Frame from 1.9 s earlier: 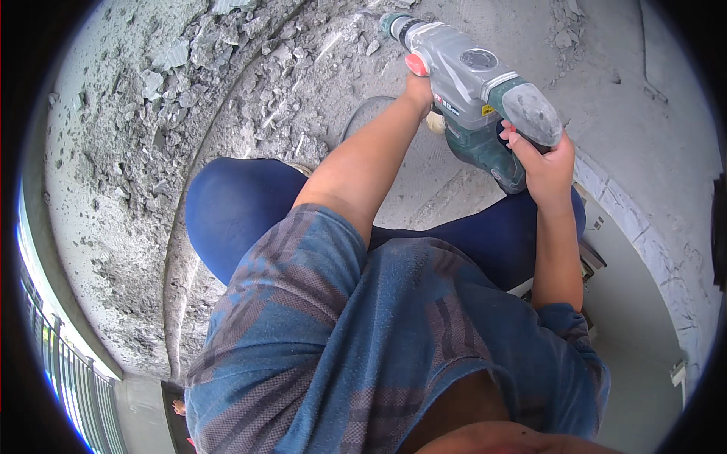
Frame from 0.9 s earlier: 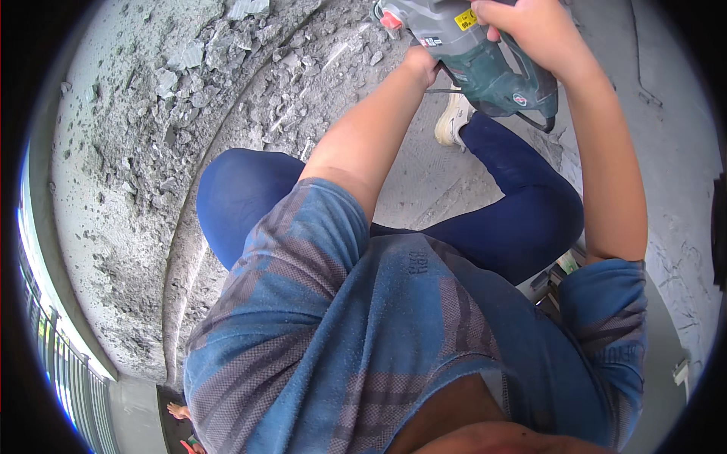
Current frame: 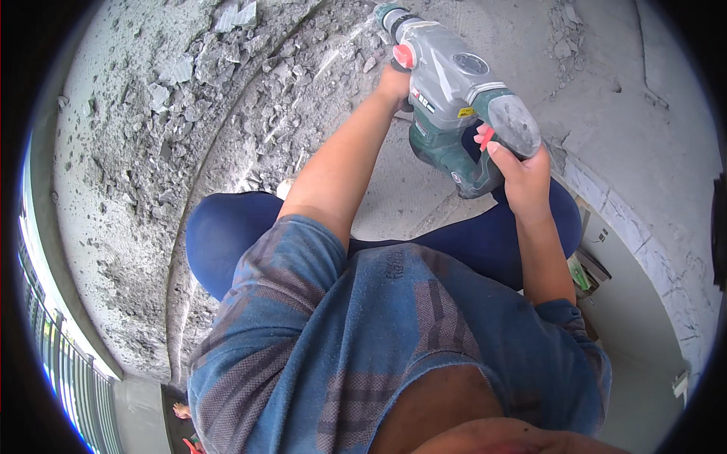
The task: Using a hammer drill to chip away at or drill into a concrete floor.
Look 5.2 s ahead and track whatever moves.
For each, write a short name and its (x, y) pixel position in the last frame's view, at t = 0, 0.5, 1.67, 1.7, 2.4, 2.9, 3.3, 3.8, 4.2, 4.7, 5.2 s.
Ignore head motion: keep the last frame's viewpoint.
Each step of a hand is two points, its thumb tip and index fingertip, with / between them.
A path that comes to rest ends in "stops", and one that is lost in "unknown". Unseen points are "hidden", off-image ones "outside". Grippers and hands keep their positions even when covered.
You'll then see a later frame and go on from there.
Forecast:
gray and green hammer drill: (454, 100) (502, 60) (517, 46) (516, 51) (497, 78) (494, 39) (497, 20) outside outside outside outside
left hand: (425, 65)/(420, 60) (473, 38)/(476, 41) (477, 37)/(473, 32) (476, 38)/(472, 33) (463, 67)/(455, 60) (456, 25)/(449, 18) (448, 6)/(445, 7) outside outside outside outside
right hand: (489, 146)/(489, 122) (542, 44)/(538, 39) (557, 30)/(557, 35) (558, 40)/(557, 44) (542, 108)/(539, 97) (555, 50)/(545, 34) outside outside unknown

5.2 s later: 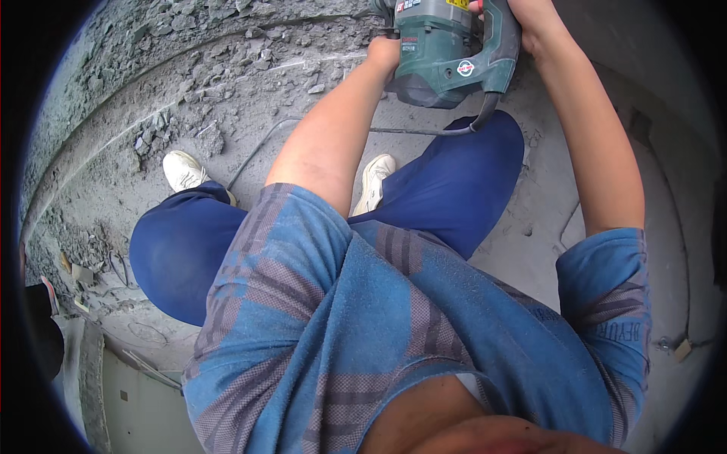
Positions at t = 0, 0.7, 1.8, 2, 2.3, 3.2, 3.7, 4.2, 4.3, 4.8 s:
gray and green hammer drill: (449, 40) (467, 70) (474, 30) (437, 56) (448, 90) (463, 101) (484, 74) (484, 55) (462, 51) (459, 77)
left hand: (421, 42)/(414, 47) (426, 63)/(416, 65) (421, 10)/(419, 21) (364, 48)/(365, 50) (404, 82)/(393, 83) (431, 79)/(417, 74) (447, 64)/(436, 64) (443, 45)/(430, 49) (443, 41)/(427, 49) (423, 72)/(407, 68)
right hand: outside (512, 54)/(506, 50) unknown

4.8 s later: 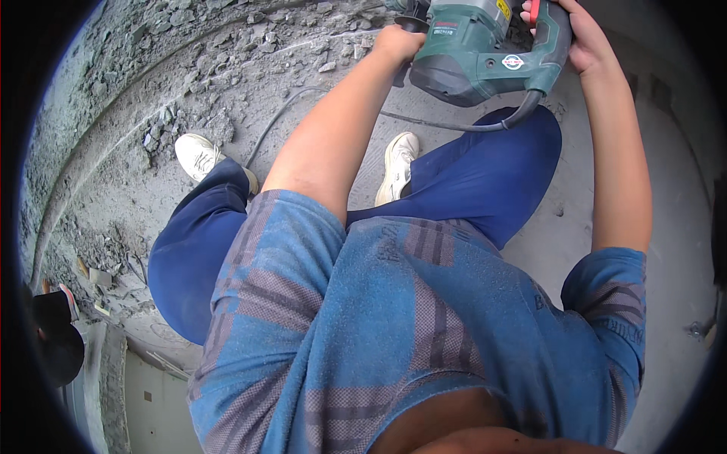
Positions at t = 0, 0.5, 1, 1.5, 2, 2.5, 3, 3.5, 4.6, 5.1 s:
gray and green hammer drill: (477, 40) (498, 91) (496, 76) (492, 74) (481, 50) (499, 41) (460, 132) (500, 108) (482, 120) (479, 115)
left hand: (437, 40)/(420, 38) (451, 63)/(437, 60) (458, 56)/(443, 53) (453, 53)/(434, 49) (441, 40)/(433, 39) (459, 33)/(446, 36) (415, 103)/(413, 109) (448, 91)/(439, 99) (442, 91)/(431, 101) (442, 89)/(431, 96)
right hand: outside (565, 83)/(549, 75) (548, 59)/(538, 51) (544, 61)/(535, 53) outside outside (512, 158)/(509, 143) (566, 108)/(549, 93) (528, 145)/(523, 134) (533, 134)/(522, 117)

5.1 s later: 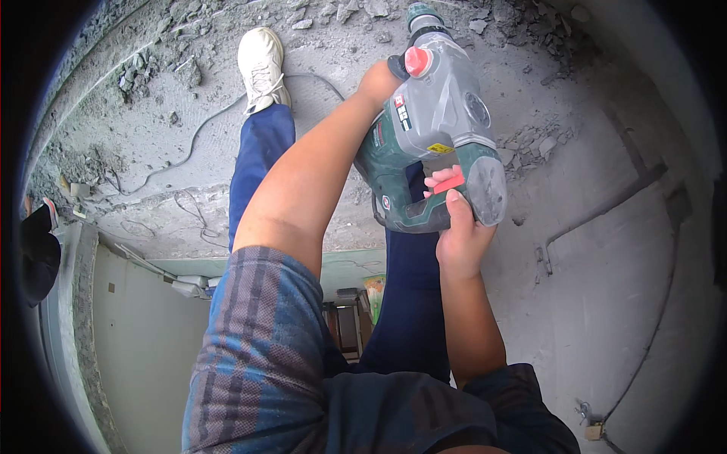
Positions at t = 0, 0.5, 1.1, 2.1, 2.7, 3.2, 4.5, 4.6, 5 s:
gray and green hammer drill: (429, 131) (461, 132) (470, 96) (446, 136) (426, 124) (420, 138) (368, 112) (374, 116) (384, 116)
left hand: (415, 78)/(405, 78) (432, 73)/(430, 80) (431, 59)/(422, 61) (426, 79)/(418, 84) (413, 85)/(406, 79) (388, 79)/(374, 67) (336, 63)/(326, 50) (340, 63)/(331, 49) (334, 74)/(317, 63)
right hand: (452, 196)/(456, 169) (506, 177)/(503, 160) (507, 84)/(501, 76) (473, 198)/(474, 174) (439, 181)/(436, 178) (464, 191)/(455, 174) (403, 176)/(400, 159) (419, 174)/(413, 158) (453, 158)/(440, 144)

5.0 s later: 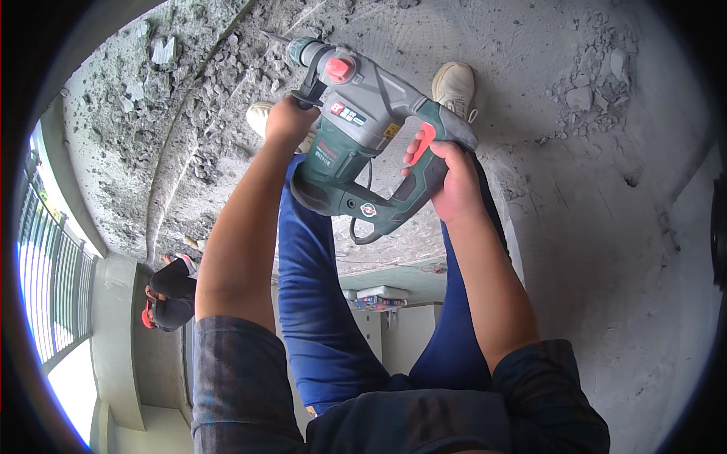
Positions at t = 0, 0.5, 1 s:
gray and green hammer drill: (366, 127) (387, 112) (366, 130)
left hand: (318, 109)/(306, 106) (335, 83)/(323, 77) (324, 110)/(314, 110)
right hand: (440, 142)/(424, 131) (469, 131)/(450, 119) (430, 129)/(418, 123)

